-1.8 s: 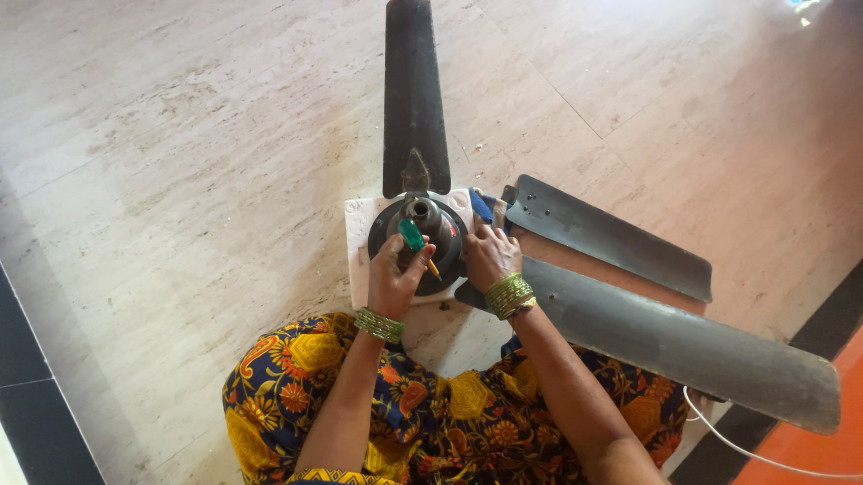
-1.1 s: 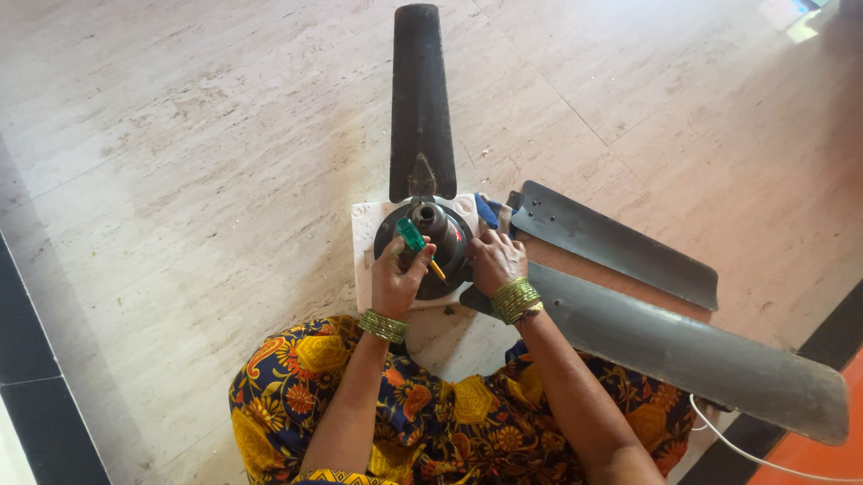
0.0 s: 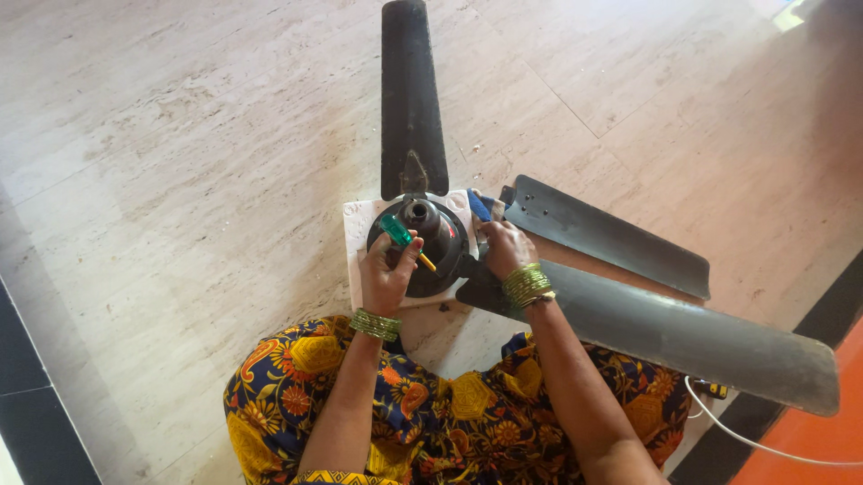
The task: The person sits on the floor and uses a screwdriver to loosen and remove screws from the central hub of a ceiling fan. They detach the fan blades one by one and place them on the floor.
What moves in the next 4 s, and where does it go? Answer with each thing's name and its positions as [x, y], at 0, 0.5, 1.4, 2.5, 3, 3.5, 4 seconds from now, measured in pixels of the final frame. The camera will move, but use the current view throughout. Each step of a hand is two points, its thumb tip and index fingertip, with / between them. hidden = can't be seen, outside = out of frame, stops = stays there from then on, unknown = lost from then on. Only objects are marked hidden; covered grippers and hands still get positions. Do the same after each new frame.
loose grey fan blade: [663, 333] [656, 330] [607, 285] [654, 283] [664, 233] [624, 244] [620, 241]
right hand: [491, 239]/[482, 228] [460, 251]/[462, 253] [504, 299]/[509, 234] [579, 240]/[573, 229] [561, 198]/[561, 175] [529, 213]/[531, 189] [542, 239]/[542, 208]

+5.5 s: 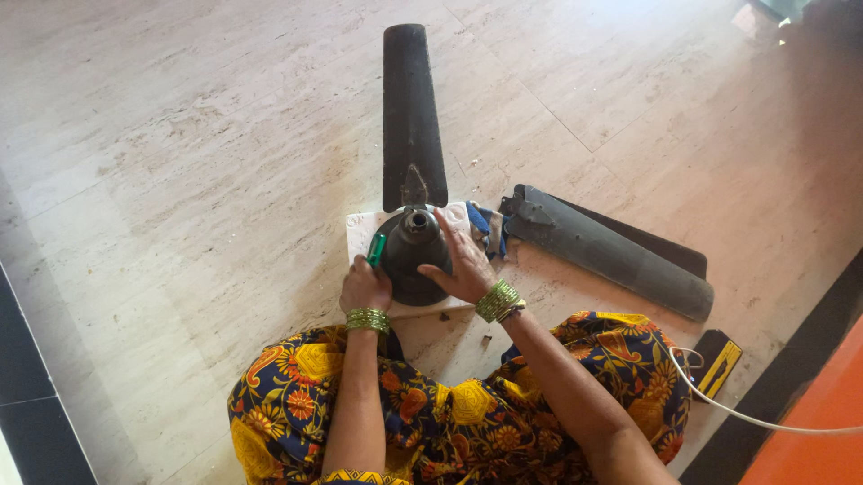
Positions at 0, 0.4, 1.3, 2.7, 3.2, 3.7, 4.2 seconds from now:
green-handled screwdriver: [375, 255] [370, 251] [374, 261] [381, 221] [325, 224] [370, 274] [367, 270]
white foam block: [359, 242] [359, 242] [359, 242] [377, 307] [361, 276] [349, 254] [357, 253]
left hand: [377, 265]/[363, 263] [375, 259]/[360, 258] [382, 268]/[369, 270] [380, 228]/[370, 221] [337, 228]/[344, 223] [374, 285]/[362, 284] [372, 275]/[361, 273]
right hand: [419, 269]/[439, 208] [404, 287]/[419, 223] [451, 237]/[451, 224] [406, 335]/[443, 286] [429, 306]/[426, 284] [457, 250]/[456, 229] [465, 265]/[464, 244]

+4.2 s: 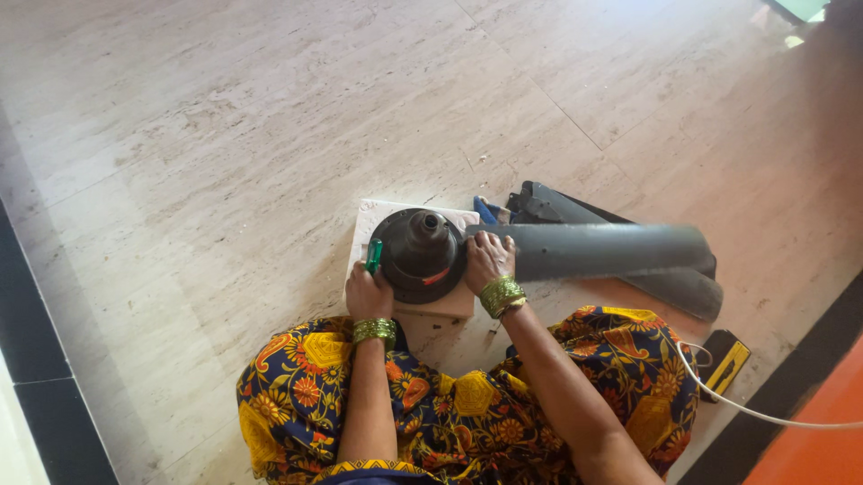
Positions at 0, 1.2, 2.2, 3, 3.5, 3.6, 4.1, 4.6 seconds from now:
green-handled screwdriver: [372, 261] [520, 226] [487, 241] [484, 245] [487, 244] [487, 245] [491, 241] [494, 238]
left hand: [378, 267]/[366, 265] [450, 297]/[445, 270] [466, 306]/[461, 278] [473, 314]/[457, 269] stops
right hand: [470, 259]/[470, 238] [506, 241]/[508, 223] [478, 248]/[481, 233] [474, 253]/[477, 238] [479, 252]/[481, 237] [479, 254]/[480, 238] [485, 250]/[487, 235] [487, 248]/[487, 233]

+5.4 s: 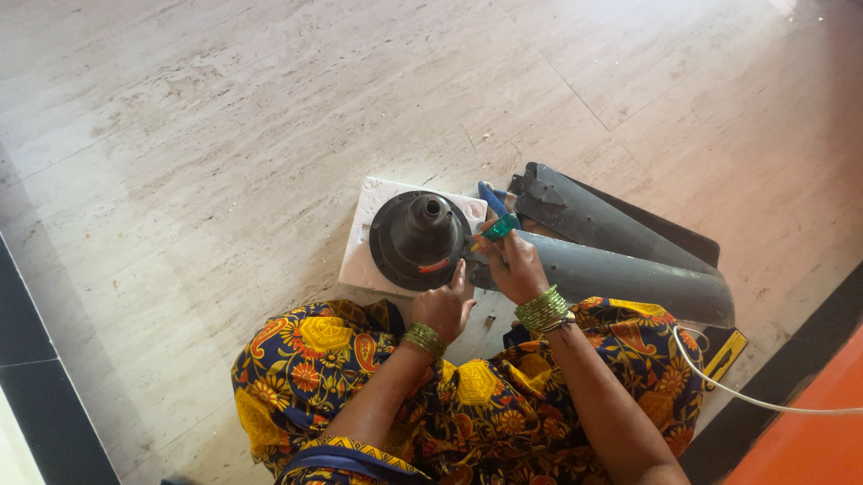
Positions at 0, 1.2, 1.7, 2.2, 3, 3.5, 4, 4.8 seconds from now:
green-handled screwdriver: [494, 234] [493, 222] [488, 230] [472, 230] [475, 231] [481, 239] stops
left hand: [476, 303]/[459, 257] [444, 247]/[447, 234] [445, 246]/[446, 233] [498, 234]/[478, 208] [480, 242]/[472, 226] [485, 251]/[480, 227] [489, 249]/[488, 220] [477, 245]/[476, 217]
right hand: [487, 244]/[487, 227] [481, 232]/[481, 221] [469, 239]/[480, 220] [479, 249]/[476, 237] [498, 240]/[491, 221] [487, 238]/[478, 214] [496, 233]/[490, 210] [486, 240]/[483, 219]

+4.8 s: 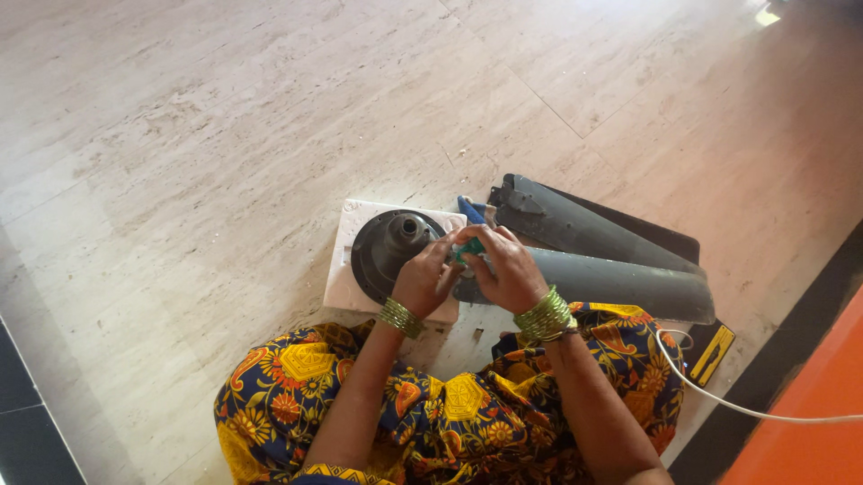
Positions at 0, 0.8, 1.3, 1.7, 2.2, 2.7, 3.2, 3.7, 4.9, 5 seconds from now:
left hand: [459, 261]/[455, 233] [453, 258]/[446, 240] [349, 230]/[346, 222] [361, 231]/[357, 223] [361, 230]/[357, 224] [360, 230]/[358, 224] [354, 229]/[358, 224] [357, 230]/[359, 223] stops
right hand: [465, 256]/[460, 236] [450, 246]/[459, 229] [473, 252]/[464, 221] [459, 248]/[461, 228] [472, 247]/[468, 215] [480, 239]/[468, 218] stops

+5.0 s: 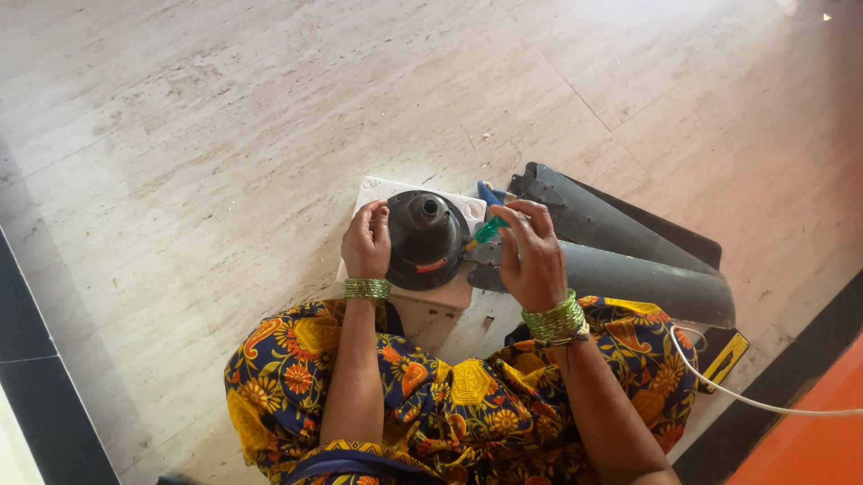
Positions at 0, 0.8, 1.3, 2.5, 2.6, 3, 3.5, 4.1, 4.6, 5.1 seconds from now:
green-handled screwdriver: [484, 234] [484, 237] [484, 235] [477, 241] [478, 242] [477, 244] [480, 240] [420, 298] [435, 320] [448, 323]
left hand: [384, 209]/[382, 204] [384, 209]/[382, 203] [385, 210]/[382, 204] [384, 210]/[381, 204] [384, 210]/[382, 204] [385, 211]/[381, 205] [385, 211]/[382, 205] [379, 223]/[387, 213] [431, 309]/[429, 307] [435, 328]/[445, 315]
right hand: [502, 227]/[494, 207] [490, 230]/[493, 215] [494, 231]/[493, 212] [489, 234]/[491, 219] [491, 232]/[491, 220] [487, 234]/[490, 219] [493, 234]/[491, 219] [493, 240]/[480, 223] [467, 262]/[470, 251] [465, 260]/[470, 250]

